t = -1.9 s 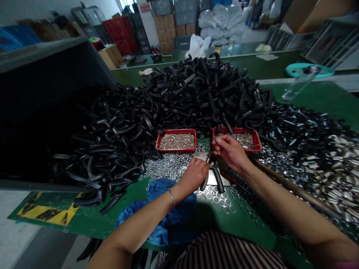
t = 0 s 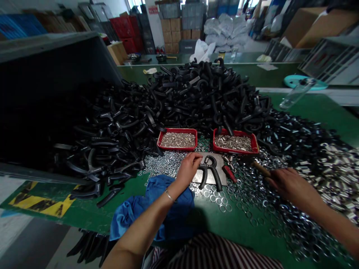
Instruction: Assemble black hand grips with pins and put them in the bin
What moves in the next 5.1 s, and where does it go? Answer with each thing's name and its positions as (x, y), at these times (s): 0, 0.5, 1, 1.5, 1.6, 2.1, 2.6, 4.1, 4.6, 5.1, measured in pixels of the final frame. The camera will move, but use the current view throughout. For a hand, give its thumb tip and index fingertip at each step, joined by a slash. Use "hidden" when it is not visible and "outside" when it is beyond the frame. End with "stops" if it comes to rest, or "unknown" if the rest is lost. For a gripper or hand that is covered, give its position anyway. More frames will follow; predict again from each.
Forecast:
black plier-shaped hand grip: (210, 170) (210, 170) (211, 169) (211, 170) (211, 170) (212, 169) (213, 170) hidden (124, 205) (124, 205)
wooden-handled hammer: (268, 174) (234, 173) (241, 174) (247, 178) (247, 178) (237, 162) (236, 161) (262, 179) stops
blue cloth: (153, 211) (153, 211) (153, 211) (153, 211) (153, 211) (153, 211) (153, 211) (152, 214) (207, 233) (204, 231)
left hand: (199, 159)/(201, 158) (197, 159)/(199, 158) (208, 154)/(209, 156) (208, 155)/(209, 156) (208, 158)/(209, 158) (210, 173)/(210, 167) (210, 173)/(206, 166) unknown
right hand: (268, 182)/(275, 183) (235, 180)/(232, 177) (238, 178)/(238, 182) (242, 179)/(240, 184) (241, 180)/(239, 184) (234, 163)/(235, 166) (231, 165)/(232, 169) (165, 221)/(160, 213) (213, 243)/(202, 238) (230, 228)/(216, 216)

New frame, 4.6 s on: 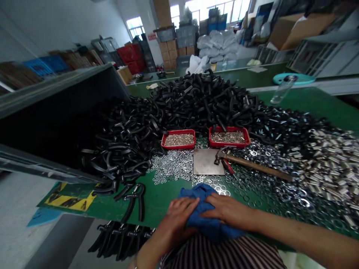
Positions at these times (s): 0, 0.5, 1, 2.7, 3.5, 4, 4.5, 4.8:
silver metal plunger pin: hidden hidden hidden (290, 155) (224, 148) (211, 156) (212, 159) (213, 155)
left hand: (189, 222)/(193, 200) (191, 214)/(197, 201) (181, 170)/(183, 169) (214, 155)/(214, 154) (215, 155)/(215, 155) (208, 158)/(208, 159) (208, 163)/(211, 160) (156, 162)/(158, 156)
right hand: (212, 220)/(203, 217) (225, 205)/(213, 197) (254, 161)/(247, 159) (293, 162)/(289, 161) (226, 150)/(223, 148) (212, 156)/(211, 158) (212, 160)/(211, 158) (212, 158)/(211, 153)

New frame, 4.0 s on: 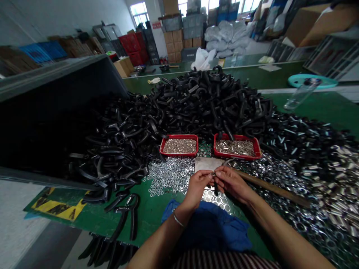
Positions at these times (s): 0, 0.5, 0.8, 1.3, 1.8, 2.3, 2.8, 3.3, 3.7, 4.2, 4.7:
black grip handle with socket: hidden hidden hidden (137, 175) (205, 187) (212, 194) (195, 176) (210, 178) (212, 177) (207, 176) (212, 181)
silver metal plunger pin: (217, 173) (217, 175) (219, 173) (225, 173) (224, 175) (220, 183) (195, 163) (205, 168) (208, 167) (199, 160) (204, 163)
left hand: (213, 175)/(213, 174) (212, 181)/(216, 177) (152, 175)/(155, 168) (136, 182)/(134, 172) (206, 175)/(207, 170) (227, 195)/(224, 188) (200, 166)/(200, 168) (212, 169)/(213, 170) (213, 169)/(214, 171) (206, 161)/(208, 163) (211, 163)/(211, 166)
right hand: (218, 173)/(216, 174) (217, 177)/(216, 173) (218, 177)/(216, 169) (223, 175)/(223, 170) (224, 177)/(224, 173) (219, 179)/(216, 177) (225, 197)/(226, 203) (219, 177)/(216, 174) (218, 181)/(216, 175) (275, 159)/(271, 157) (286, 138)/(289, 143)

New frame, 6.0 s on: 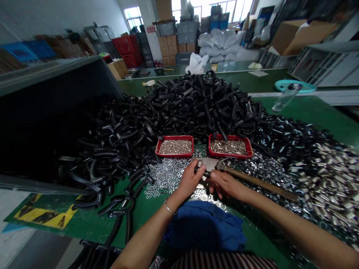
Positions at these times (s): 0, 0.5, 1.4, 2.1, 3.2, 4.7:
wooden-handled hammer: (254, 181) (254, 181) (254, 181) (254, 181) (285, 176) (248, 181)
black grip handle with socket: (205, 177) (205, 174) (204, 180) (207, 189) (208, 173) (206, 172)
silver metal plunger pin: (200, 164) (199, 165) (196, 167) (201, 173) (213, 167) hidden
left hand: (205, 166)/(203, 170) (204, 166)/(205, 169) (201, 167)/(202, 169) (207, 175)/(204, 181) (221, 148)/(222, 150) (207, 161)/(204, 164)
right hand: (210, 174)/(209, 184) (210, 173)/(209, 185) (208, 182)/(207, 181) (213, 192)/(213, 188) (274, 177)/(273, 174) (244, 182)/(242, 178)

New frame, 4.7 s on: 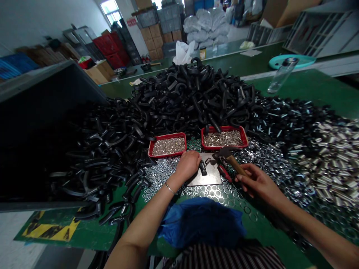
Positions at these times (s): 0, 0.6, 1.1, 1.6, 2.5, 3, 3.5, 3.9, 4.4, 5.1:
wooden-handled hammer: (243, 174) (243, 173) (232, 168) (247, 186) stops
black grip handle with socket: (203, 168) (202, 168) (201, 166) (206, 176) (206, 184) (212, 187) (214, 193) (212, 188) (206, 192) (206, 179)
black grip handle with hooked end: hidden hidden hidden hidden (161, 120) (197, 181) (199, 180) (200, 179) (195, 182) (198, 169)
left hand: (201, 158)/(199, 160) (208, 168)/(203, 158) (207, 174)/(199, 154) (187, 151)/(188, 145) (163, 126)/(163, 120) (199, 166)/(201, 168) (205, 173)/(205, 177) (207, 183)/(202, 174) (207, 186)/(200, 173) (214, 138)/(213, 141)
right hand: (239, 176)/(238, 171) (237, 175)/(234, 165) (227, 167)/(220, 155) (209, 163)/(205, 167) (211, 166)/(208, 169) (208, 167)/(212, 172) (207, 172)/(212, 176) (207, 177)/(209, 182) (206, 173)/(204, 168) (222, 137)/(221, 138)

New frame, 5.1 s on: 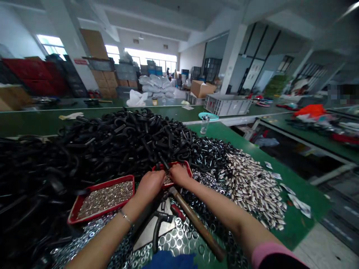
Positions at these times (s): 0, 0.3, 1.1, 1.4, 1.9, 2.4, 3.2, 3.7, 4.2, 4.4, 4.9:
wooden-handled hammer: (193, 217) (193, 217) (193, 217) (193, 217) (193, 217) (193, 217) (187, 208) (213, 202) (210, 202) stops
black grip handle with socket: (158, 228) (158, 228) (158, 228) (158, 228) (158, 228) (162, 222) (163, 224) (164, 221) (157, 227) stops
black grip handle with hooked end: (147, 220) (147, 220) (150, 214) (150, 215) (150, 215) (151, 215) (153, 215) (154, 211) (147, 221) stops
left hand: (163, 177)/(163, 179) (164, 174)/(166, 176) (154, 208)/(152, 211) (155, 209)/(153, 209) (158, 210)/(158, 209) (154, 227)/(157, 213) (154, 229)/(158, 214) (154, 230)/(157, 213) (165, 175)/(166, 176) (164, 175)/(165, 177) (162, 191)/(163, 189)
right hand: (171, 174)/(171, 174) (172, 173)/(172, 172) (164, 198)/(168, 198) (162, 196)/(164, 199) (163, 198)/(165, 199) (164, 203)/(166, 203) (179, 204)/(183, 204) (200, 197)/(200, 190) (176, 200)/(176, 200) (179, 198)/(179, 201) (204, 201)/(203, 196)

